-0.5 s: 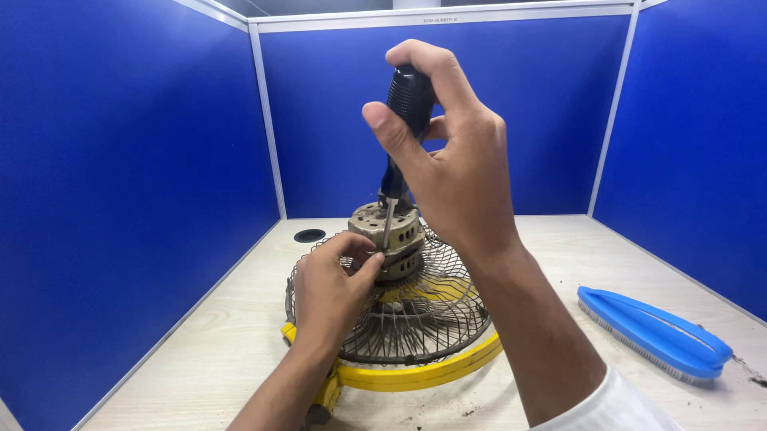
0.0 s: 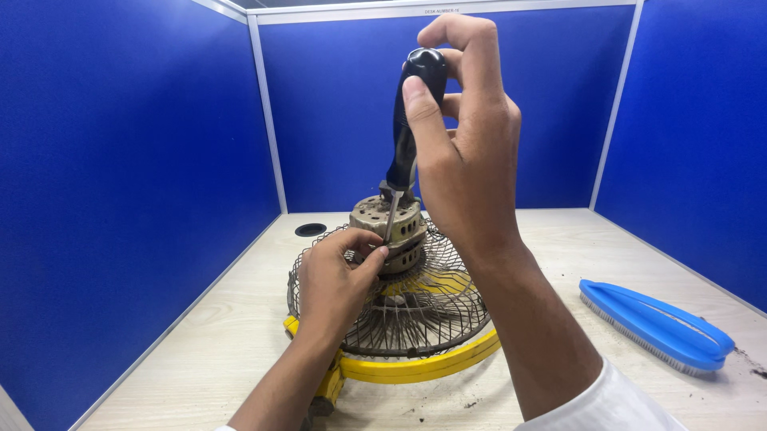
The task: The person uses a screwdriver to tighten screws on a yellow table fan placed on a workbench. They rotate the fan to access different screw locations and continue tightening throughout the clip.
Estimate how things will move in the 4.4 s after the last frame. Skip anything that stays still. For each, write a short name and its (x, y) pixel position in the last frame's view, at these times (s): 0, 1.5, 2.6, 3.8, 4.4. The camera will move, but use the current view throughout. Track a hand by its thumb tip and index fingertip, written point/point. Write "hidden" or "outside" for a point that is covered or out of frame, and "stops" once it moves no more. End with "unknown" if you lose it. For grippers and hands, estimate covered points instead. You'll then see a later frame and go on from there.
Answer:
black-handled screwdriver: (406, 144) (415, 132) (495, 164) (552, 197) (542, 200)
yellow table fan with wire cage: (391, 287) (393, 286) (367, 254) stops
left hand: (383, 251)/(377, 242) (367, 249)/(360, 244) (312, 223)/(289, 217) (332, 215)/(267, 191) (333, 218)/(271, 194)
right hand: (412, 79)/(423, 45) (407, 75)/(437, 22) (519, 128)/(560, 89) (623, 127)/(615, 144) (610, 163)/(610, 170)

